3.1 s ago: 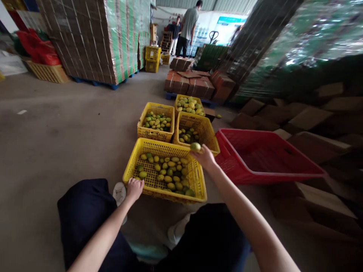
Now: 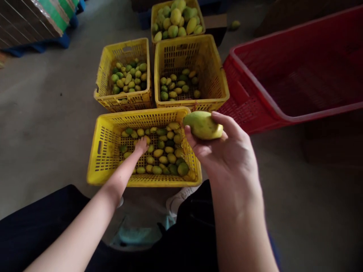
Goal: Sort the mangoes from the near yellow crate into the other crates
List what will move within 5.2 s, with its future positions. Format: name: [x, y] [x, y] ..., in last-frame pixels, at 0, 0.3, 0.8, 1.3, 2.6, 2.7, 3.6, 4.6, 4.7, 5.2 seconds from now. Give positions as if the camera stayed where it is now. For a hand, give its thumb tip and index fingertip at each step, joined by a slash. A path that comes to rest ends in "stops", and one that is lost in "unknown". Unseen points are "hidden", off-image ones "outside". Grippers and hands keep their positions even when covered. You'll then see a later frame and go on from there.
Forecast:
large pale green mango: [202, 125] [213, 124] [214, 126] [151, 115] [102, 131] [103, 133] [99, 134] [105, 133] stops
small yellow mango: hidden hidden [153, 132] [59, 104] [74, 133] [75, 134] [65, 132] [69, 137] [63, 137] [67, 127]
left hand: [149, 144]/[148, 137] [155, 135]/[154, 128] [155, 133]/[154, 132] [47, 99]/[72, 107] [76, 153]/[83, 121] [76, 152]/[83, 122] [46, 140]/[69, 124] [61, 145]/[78, 123] [59, 152]/[70, 120] [48, 132]/[69, 118]
right hand: [211, 111]/[215, 112] [228, 107]/[219, 110] [231, 106]/[215, 111] [160, 102]/[160, 103] [89, 149]/[110, 118] [90, 149]/[110, 119] [94, 136]/[111, 132] unknown

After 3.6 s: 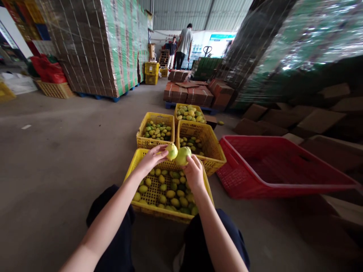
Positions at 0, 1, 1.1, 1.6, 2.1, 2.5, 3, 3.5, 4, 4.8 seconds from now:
large pale green mango: [183, 156] [185, 157] [186, 157] [184, 157] [181, 161] [179, 161] [188, 155] [187, 155] [186, 161] [179, 165]
small yellow mango: [172, 151] [169, 153] [172, 153] [171, 149] [164, 154] [163, 155] [171, 149] [169, 151] [160, 156] [160, 155]
left hand: [169, 152]/[168, 148] [173, 155]/[170, 149] [175, 158]/[172, 147] [169, 149]/[167, 146] [161, 146]/[166, 152] [160, 149]/[166, 151] [174, 155]/[170, 145] [166, 148]/[169, 146] [161, 146]/[162, 151] [158, 149]/[164, 150]

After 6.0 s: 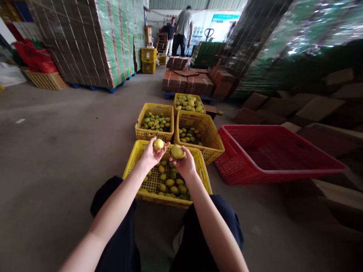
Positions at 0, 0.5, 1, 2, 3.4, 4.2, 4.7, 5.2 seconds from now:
large pale green mango: [178, 152] [178, 152] [177, 151] [182, 143] [181, 148] [181, 151] [206, 165] [203, 168]
small yellow mango: [158, 144] [160, 144] [165, 143] [167, 137] [158, 139] [164, 147] [169, 226] hidden
left hand: [157, 138]/[164, 139] [155, 140]/[163, 143] [168, 141]/[164, 140] [163, 138]/[164, 134] [158, 132]/[164, 138] [166, 136]/[170, 143] [183, 222]/[178, 220] [160, 159]/[161, 162]
right hand: [180, 147]/[175, 145] [183, 145]/[174, 148] [178, 144]/[176, 147] [187, 146]/[187, 144] [182, 144]/[179, 145] [184, 146]/[182, 147] [208, 157]/[204, 155] [202, 160]/[199, 161]

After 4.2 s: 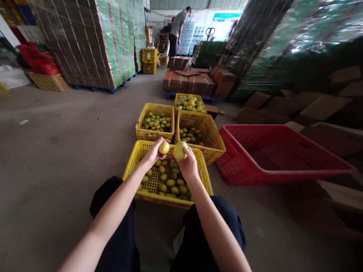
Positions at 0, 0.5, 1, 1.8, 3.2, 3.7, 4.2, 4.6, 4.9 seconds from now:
large pale green mango: [180, 151] [207, 165] [204, 168] [197, 130] hidden hidden hidden hidden hidden
small yellow mango: [163, 147] [168, 226] hidden hidden hidden hidden hidden hidden hidden
glossy green mango: hidden [144, 174] [144, 174] hidden hidden [206, 154] [222, 161] [219, 157] [200, 149]
plump yellow mango: [139, 186] [139, 186] [139, 186] [139, 186] [139, 186] [139, 186] [145, 168] [150, 153] [153, 143]
left hand: [165, 136]/[170, 143] [183, 223]/[178, 220] [160, 159]/[161, 162] [145, 171]/[144, 166] unknown
right hand: [183, 146]/[182, 147] [209, 157]/[204, 155] [202, 160]/[199, 161] [206, 139]/[201, 139] [230, 157]/[233, 154] [218, 147]/[209, 148] [223, 152]/[220, 150] [221, 146]/[217, 146] [209, 145]/[207, 143]

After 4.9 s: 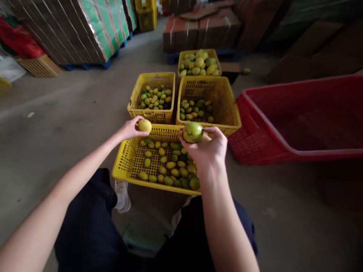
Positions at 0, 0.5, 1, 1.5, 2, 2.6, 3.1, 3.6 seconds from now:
glossy green mango: [193, 132] [167, 136] [160, 135] [167, 136] [162, 133] [156, 140] [158, 138] [164, 131]
plump yellow mango: [145, 126] [153, 134] [147, 129] [152, 132] [152, 128] [148, 130] [149, 128] [151, 127]
left hand: [147, 137]/[144, 124] [147, 151]/[147, 130] [142, 144]/[134, 119] [147, 149]/[141, 123] [147, 148]/[141, 122] [131, 119]/[143, 133] [137, 116]/[145, 132] [143, 145]/[136, 119]
right hand: [202, 127]/[200, 124] [160, 138]/[171, 125] [155, 143]/[168, 128] [164, 141]/[173, 131] [161, 138]/[165, 129] [166, 132]/[151, 137] [169, 127]/[150, 141] [153, 137]/[173, 124]

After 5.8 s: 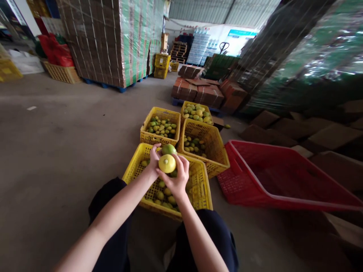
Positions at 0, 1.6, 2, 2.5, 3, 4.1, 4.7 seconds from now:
glossy green mango: hidden [164, 152] [163, 151] [168, 152] [164, 151] [171, 159] [167, 150]
plump yellow mango: [167, 163] [174, 161] [178, 157] [184, 157] [180, 164] [186, 166] [183, 160]
right hand: [159, 168]/[172, 153] [177, 154]/[171, 159] [173, 160]/[181, 153] [191, 155]/[187, 152] [187, 152]/[184, 157] [200, 157]/[184, 158] [190, 155]/[185, 152]

